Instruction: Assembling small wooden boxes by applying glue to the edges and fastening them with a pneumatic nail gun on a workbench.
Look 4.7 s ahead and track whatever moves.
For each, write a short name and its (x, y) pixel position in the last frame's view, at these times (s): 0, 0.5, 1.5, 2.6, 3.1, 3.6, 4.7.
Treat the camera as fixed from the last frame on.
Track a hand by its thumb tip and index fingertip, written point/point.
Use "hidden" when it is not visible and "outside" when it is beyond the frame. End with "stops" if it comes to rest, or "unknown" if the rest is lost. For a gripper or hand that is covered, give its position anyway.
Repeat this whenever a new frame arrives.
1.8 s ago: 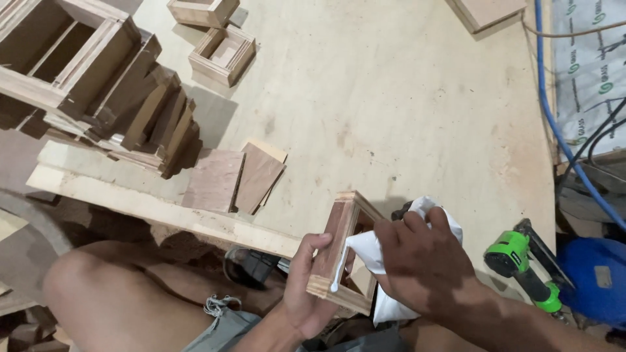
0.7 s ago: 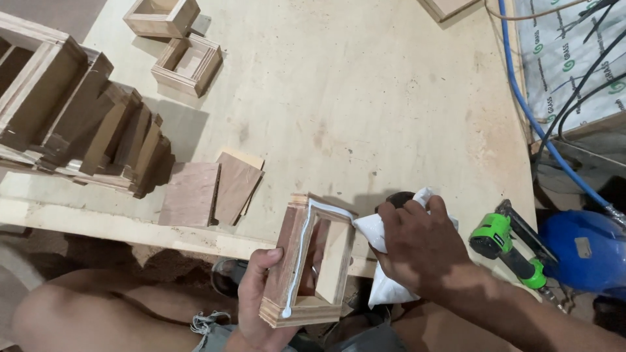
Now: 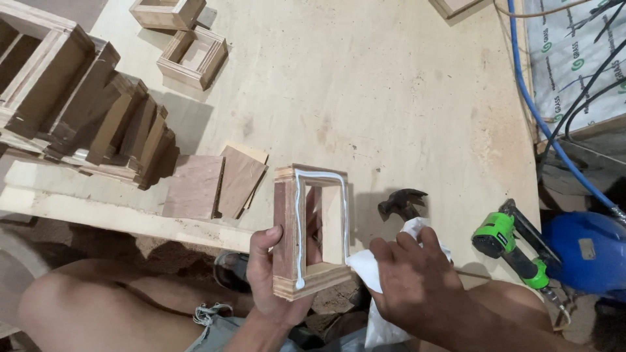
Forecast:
small rectangular wooden box frame: (313, 231) (284, 236) (286, 209) (303, 173) stops
white plastic glue bag: (393, 280) (365, 286) (387, 229) (465, 186) stops
thin plywood panel: (194, 186) (194, 186) (194, 186) (198, 181) (198, 208) (264, 209) (352, 211)
left hand: (278, 228)/(300, 238) (266, 280)/(261, 231) (245, 216)/(278, 178) (242, 201)/(185, 167) (161, 206)/(239, 187) (290, 248)/(238, 177) (278, 187)/(284, 135)
right hand: (374, 276)/(384, 267) (346, 283)/(363, 248) (380, 201)/(391, 196) (360, 193)/(378, 162) (320, 207)/(336, 170) (322, 206)/(289, 183) (335, 245)/(354, 216)

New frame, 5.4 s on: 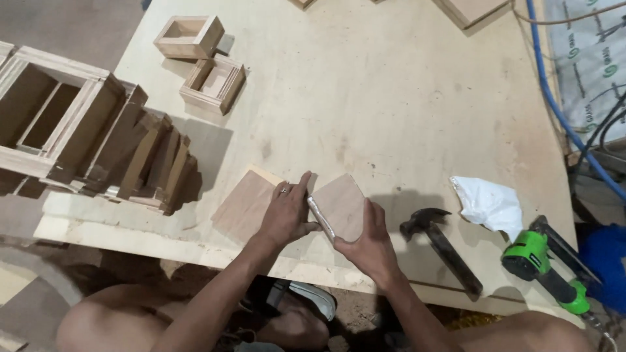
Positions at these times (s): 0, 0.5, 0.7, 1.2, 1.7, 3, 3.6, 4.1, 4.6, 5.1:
small rectangular wooden box frame: (325, 217) (327, 216) (327, 223) (364, 232) stops
thin plywood panel: (339, 205) (334, 208) (330, 215) (361, 229) (358, 230) (356, 230) (356, 232) (356, 231) (359, 230) (351, 232)
left hand: (319, 230)/(307, 173) (321, 231)/(307, 174) (320, 245)/(306, 188) (362, 273)/(367, 200) (354, 261)/(356, 208) (350, 260)/(355, 208) stops
right hand: (337, 241)/(365, 200) (328, 245)/(359, 199) (339, 253)/(353, 199) (376, 273)/(383, 209) (366, 261)/(367, 207) (367, 260)/(368, 210) (369, 259)/(370, 209) (369, 259)/(370, 209) (362, 257)/(373, 222) (359, 217)/(362, 212)

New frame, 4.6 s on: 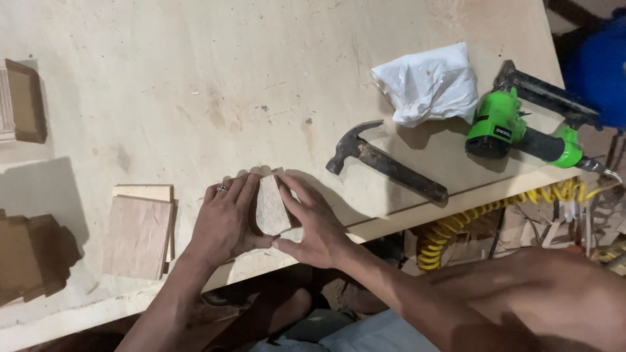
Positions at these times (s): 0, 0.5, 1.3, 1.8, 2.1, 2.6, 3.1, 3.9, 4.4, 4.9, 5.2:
right hand: (274, 244)/(280, 189) (265, 187)/(273, 175) (288, 238)/(304, 257) (271, 230)/(285, 233) (278, 231)/(279, 229) (276, 242)/(283, 234) (282, 235)/(287, 225) (278, 232)/(287, 227) (264, 215)/(277, 181) (516, 165)/(526, 88) (509, 155)/(538, 99)

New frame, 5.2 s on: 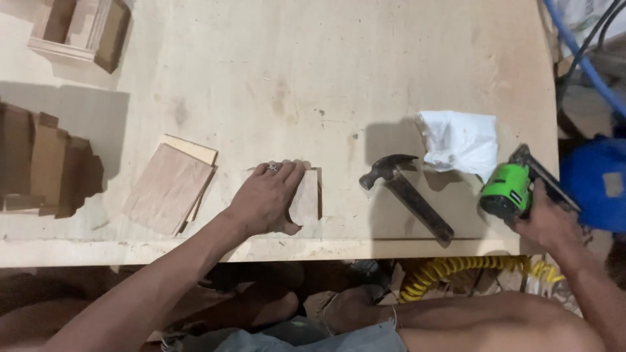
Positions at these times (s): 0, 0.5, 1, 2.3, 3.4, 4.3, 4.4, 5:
thin plywood panel: (301, 197) (301, 195) (298, 197) (301, 199) (285, 213) (287, 211) (298, 207) (325, 201)
green pneumatic nail gun: (518, 190) (487, 190) (355, 168) (353, 216) (311, 183) (354, 163) (380, 163) (443, 177)
left hand: (297, 230)/(303, 166) (297, 229)/(300, 168) (293, 229)/(300, 170) (301, 231)/(301, 169) (275, 239)/(263, 244) (274, 243)/(274, 259) (298, 267)/(286, 281) (306, 222)/(341, 176)
right hand: (511, 216)/(544, 177) (499, 230)/(510, 232) (381, 198)/(395, 192) (381, 245)/(390, 238) (325, 222)/(340, 216) (364, 203)/(368, 180) (390, 197)/(395, 174) (453, 212)/(454, 180)

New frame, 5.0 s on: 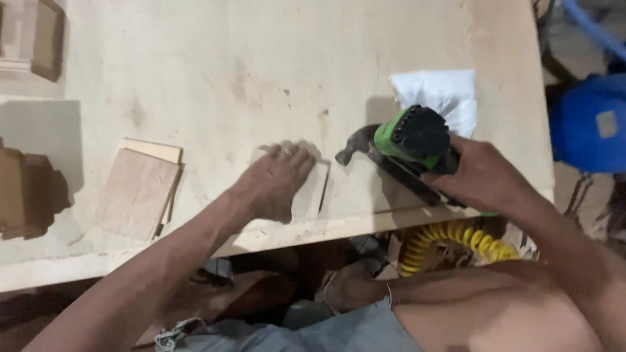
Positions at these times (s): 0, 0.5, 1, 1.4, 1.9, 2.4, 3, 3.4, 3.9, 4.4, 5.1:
thin plywood panel: (301, 186) (297, 183) (295, 183) (292, 184) (294, 186) (297, 183) (297, 184) (297, 183) (297, 185) (296, 185) (277, 190)
green pneumatic nail gun: (415, 145) (409, 144) (402, 145) (347, 154) (345, 157) (344, 191) (343, 196) (349, 174) (350, 176) (345, 175) (356, 172)
left hand: (284, 210)/(314, 158) (291, 209)/(301, 157) (288, 213)/(301, 156) (289, 216)/(301, 156) (287, 214)/(302, 154) (295, 215)/(303, 148) (295, 213)/(304, 151) (297, 216)/(304, 150) (296, 217)/(305, 153) (295, 216)/(305, 154) (260, 179)/(244, 192)
right hand: (427, 180)/(427, 146) (419, 179)/(422, 146) (412, 182)/(425, 177) (374, 189)/(387, 182) (379, 196)/(388, 192) (377, 222)/(385, 215) (378, 226)/(381, 218) (379, 207)/(390, 200) (379, 208)/(391, 200) (375, 206)/(384, 198) (360, 206)/(367, 191)

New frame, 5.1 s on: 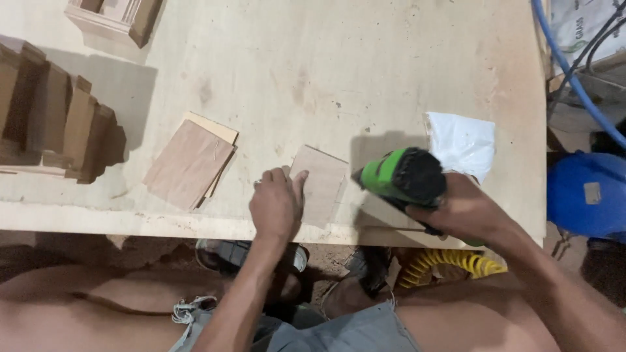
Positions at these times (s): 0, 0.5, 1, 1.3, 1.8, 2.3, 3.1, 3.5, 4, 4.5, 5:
thin plywood panel: (319, 186) (324, 176) (323, 177) (324, 175) (326, 173) (326, 176) (313, 167) (320, 169) stops
green pneumatic nail gun: (407, 180) (390, 169) (385, 165) (383, 179) (383, 186) (382, 191) (409, 178) (396, 158) (386, 154) (377, 170) (371, 183)
left hand: (308, 172)/(286, 183) (315, 163)/(296, 174) (316, 162)/(296, 171) (313, 162)/(295, 166) (314, 162)/(294, 166) (314, 163)/(306, 142) (306, 215)/(297, 145) (331, 202)/(289, 166) (328, 206)/(285, 172) (329, 210)/(284, 169) (331, 208)/(287, 166)
right hand: (408, 208)/(411, 198) (388, 195)/(405, 188) (387, 196)/(408, 194) (393, 209)/(407, 207) (395, 218)/(402, 214) (389, 208)/(393, 203) (409, 206)/(408, 189) (388, 180)/(404, 177) (377, 181)/(399, 176) (369, 198)/(394, 189) (365, 213)/(388, 200)

